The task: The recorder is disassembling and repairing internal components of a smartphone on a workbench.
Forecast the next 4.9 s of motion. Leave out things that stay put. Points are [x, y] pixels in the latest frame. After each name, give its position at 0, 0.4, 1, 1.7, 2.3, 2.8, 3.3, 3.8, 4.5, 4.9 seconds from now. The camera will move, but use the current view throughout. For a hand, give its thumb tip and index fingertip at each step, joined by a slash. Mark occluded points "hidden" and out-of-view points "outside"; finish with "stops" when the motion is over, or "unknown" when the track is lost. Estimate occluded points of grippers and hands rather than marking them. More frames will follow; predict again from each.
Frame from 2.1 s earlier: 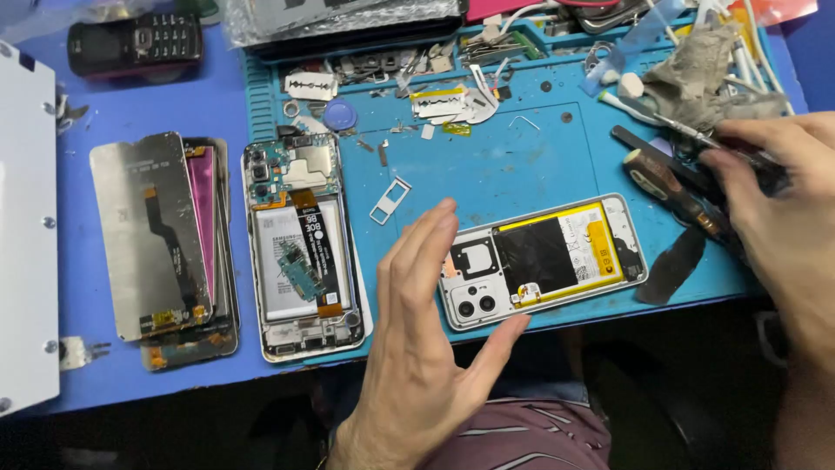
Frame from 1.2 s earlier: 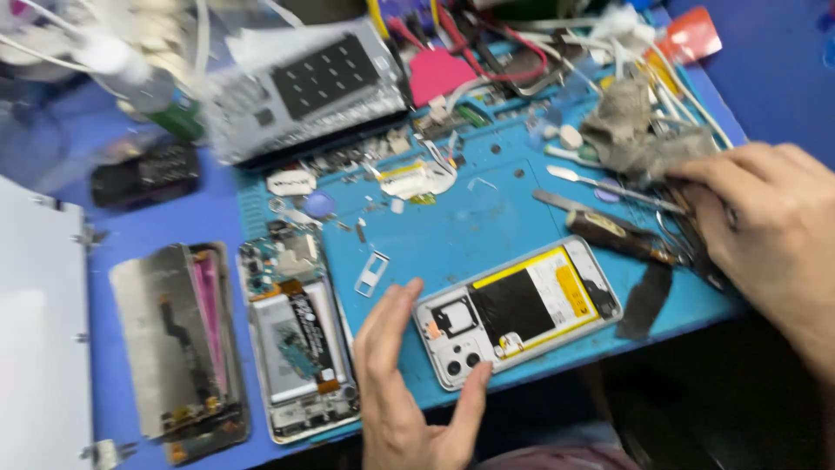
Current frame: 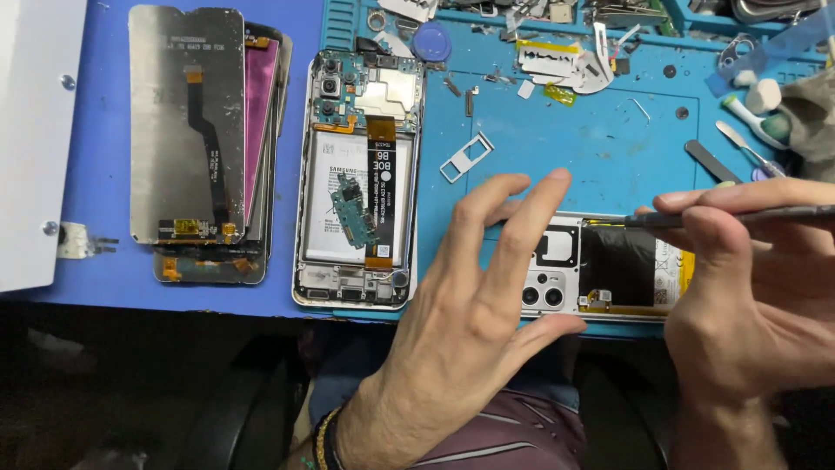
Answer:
white smartphone with exposed yellow-edged battery: [611, 266] [604, 244] [610, 247] [613, 256] [630, 260] [610, 249] [601, 243] [602, 245] [607, 241] [609, 241]
slim dark precision screwdriver: [724, 217] [695, 222] [690, 243] [670, 261] [664, 243] [655, 233] [661, 231] [657, 241] [741, 263] [750, 263]
left hand: [575, 332]/[562, 184] [585, 317]/[547, 171] [576, 301]/[523, 160] [635, 283]/[670, 238] [640, 277]/[659, 243] [559, 264]/[577, 244] [573, 252]/[573, 238] [567, 257]/[571, 240] [574, 244]/[565, 230] [577, 248]/[575, 232]
right hand: [714, 197]/[725, 205] [725, 203]/[721, 201] [696, 217]/[705, 228] [643, 276]/[724, 270] [642, 280]/[728, 252] [665, 253]/[735, 236] [661, 256]/[720, 207] [681, 255]/[705, 221] [820, 256]/outside [820, 251]/outside

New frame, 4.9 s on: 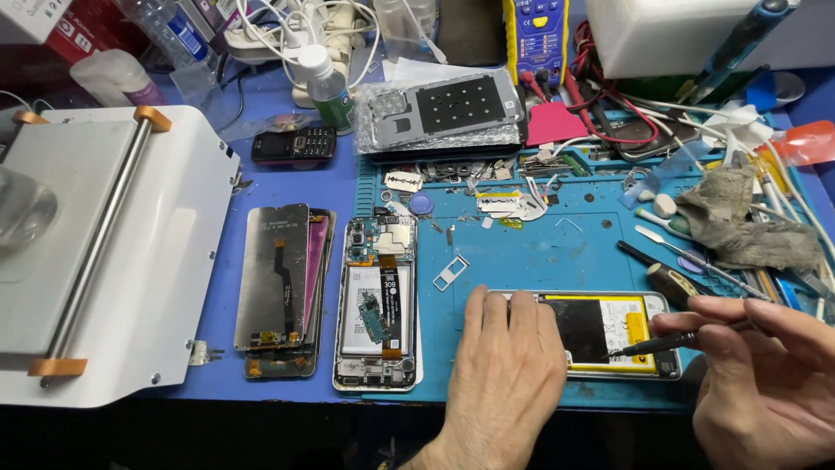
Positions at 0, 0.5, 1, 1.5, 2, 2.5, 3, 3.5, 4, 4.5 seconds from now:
slim dark precision screwdriver: [678, 339] [683, 352] [701, 357] [692, 350] [634, 320] [561, 299] [541, 313] [521, 332] [529, 326] [524, 323]
left hand: [540, 338]/[537, 326] [425, 140]/[430, 117] [414, 117]/[416, 91] [416, 110]/[422, 81] [483, 343]/[470, 297] [529, 375]/[477, 273] [529, 367]/[492, 272] [511, 344]/[523, 325] [543, 343]/[514, 310] [521, 341]/[519, 310]
right hand: [723, 324]/[765, 301] [726, 337]/[775, 311] [746, 342]/[798, 319] [736, 335]/[785, 311] [671, 311]/[717, 287] [578, 277]/[616, 264] [558, 309]/[597, 294] [525, 345]/[544, 317] [528, 348]/[552, 312] [535, 322]/[552, 305]

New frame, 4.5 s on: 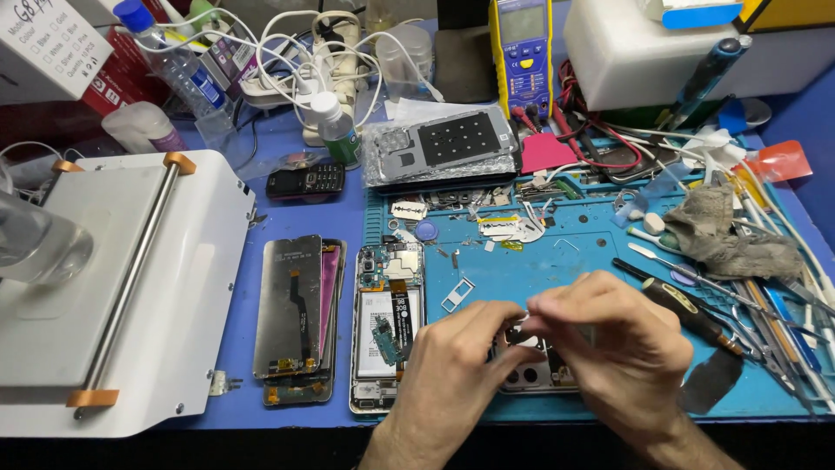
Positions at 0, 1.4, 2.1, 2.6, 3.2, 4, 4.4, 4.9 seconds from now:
slim dark precision screwdriver: [521, 332] [522, 332] [604, 342] [600, 341] [594, 340] stops
left hand: [521, 350]/[517, 321] [495, 347]/[498, 334] [497, 336]/[496, 332] [505, 330]/[502, 333] [497, 341]/[504, 338] [502, 339]/[503, 342] [506, 345]/[506, 344] [439, 269]/[464, 248]
right hand: [531, 330]/[545, 312] [526, 346]/[525, 307] [618, 343]/[675, 307] [610, 345]/[662, 302] [602, 342]/[656, 298] [602, 340]/[650, 294] [602, 340]/[647, 295] [604, 333]/[652, 289]

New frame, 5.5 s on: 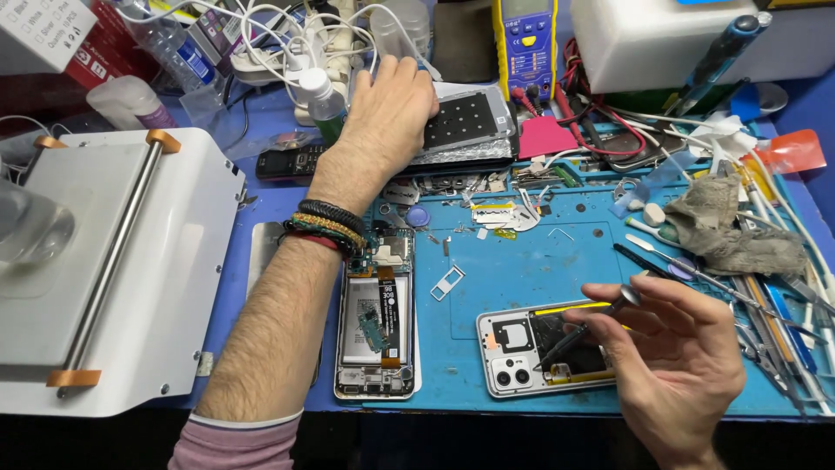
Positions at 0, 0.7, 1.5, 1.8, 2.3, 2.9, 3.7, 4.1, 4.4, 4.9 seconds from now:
white smartphone with exposed yellow-edged battery: [568, 349] [568, 349] [565, 353] [554, 354] [534, 352] [551, 348] [585, 360] stops
slim dark precision screwdriver: [583, 332] [582, 334] [590, 326] [589, 323] [534, 332] [510, 326] [501, 336] stops
left hand: [424, 108]/[420, 105] [433, 113]/[425, 103] [521, 402]/[496, 310] [522, 409]/[471, 302] [506, 404]/[467, 316] [491, 379]/[481, 320] [488, 359]/[498, 329] [489, 362]/[487, 327] [474, 356]/[486, 333] [482, 356]/[486, 341]
right hand: [594, 330]/[646, 286] [594, 333]/[643, 288] [601, 324]/[666, 296] [603, 310]/[649, 289] [550, 321]/[576, 297] [524, 342]/[545, 319] [507, 344]/[501, 313] [510, 338]/[506, 313] [502, 350]/[507, 310] [507, 337]/[513, 318]

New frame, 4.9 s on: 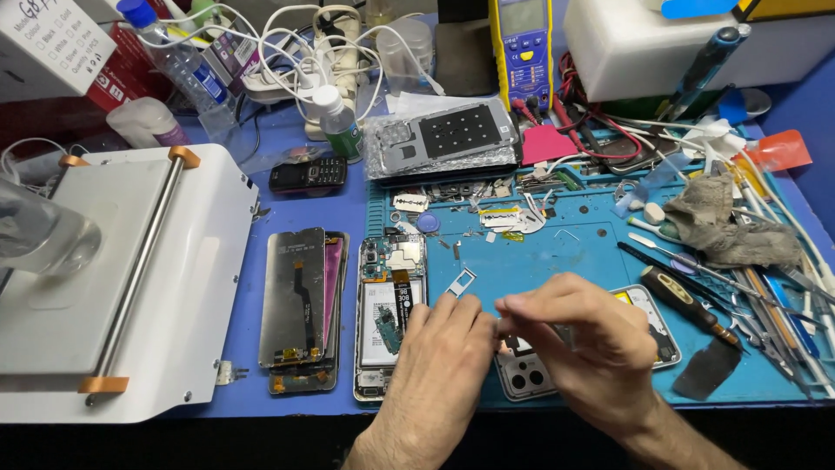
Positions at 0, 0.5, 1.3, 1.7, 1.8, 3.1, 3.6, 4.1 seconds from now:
slim dark precision screwdriver: [502, 326] [496, 331] [502, 323] [545, 324] [569, 326] [605, 347] [604, 342] [598, 300]
left hand: [487, 350]/[491, 335] [481, 350]/[488, 333] [496, 352]/[493, 329] [470, 354]/[480, 339] [473, 351]/[479, 340] [427, 133]/[432, 112] [439, 129]/[433, 113] [521, 390]/[443, 289]
right hand: [511, 327]/[516, 307] [503, 333]/[503, 310] [511, 327]/[496, 297] [565, 317]/[591, 289] [591, 318]/[621, 290] [618, 322]/[634, 284] [621, 318]/[639, 280] [607, 286]/[654, 259]

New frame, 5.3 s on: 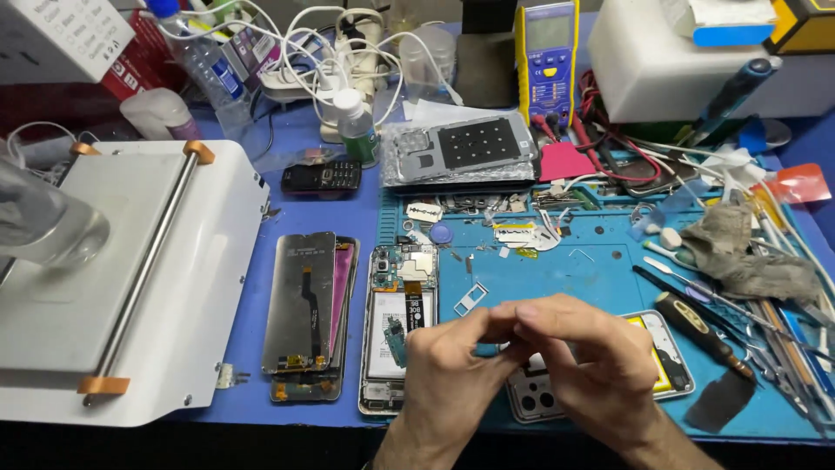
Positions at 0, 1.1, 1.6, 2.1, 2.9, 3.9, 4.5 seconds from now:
slim dark precision screwdriver: [521, 334] [532, 320] [531, 323] [525, 326] [529, 325] [533, 320] [619, 341]
left hand: [532, 345]/[519, 329] [503, 346]/[512, 332] [505, 346]/[508, 332] [498, 346]/[504, 337] [505, 347]/[508, 336] [507, 349]/[504, 342] [492, 345]/[503, 336]
right hand: [522, 342]/[526, 319] [529, 332]/[528, 292] [537, 322]/[528, 282] [535, 329]/[532, 295] [541, 325]/[520, 293] [534, 325]/[531, 281] [623, 328]/[650, 277]

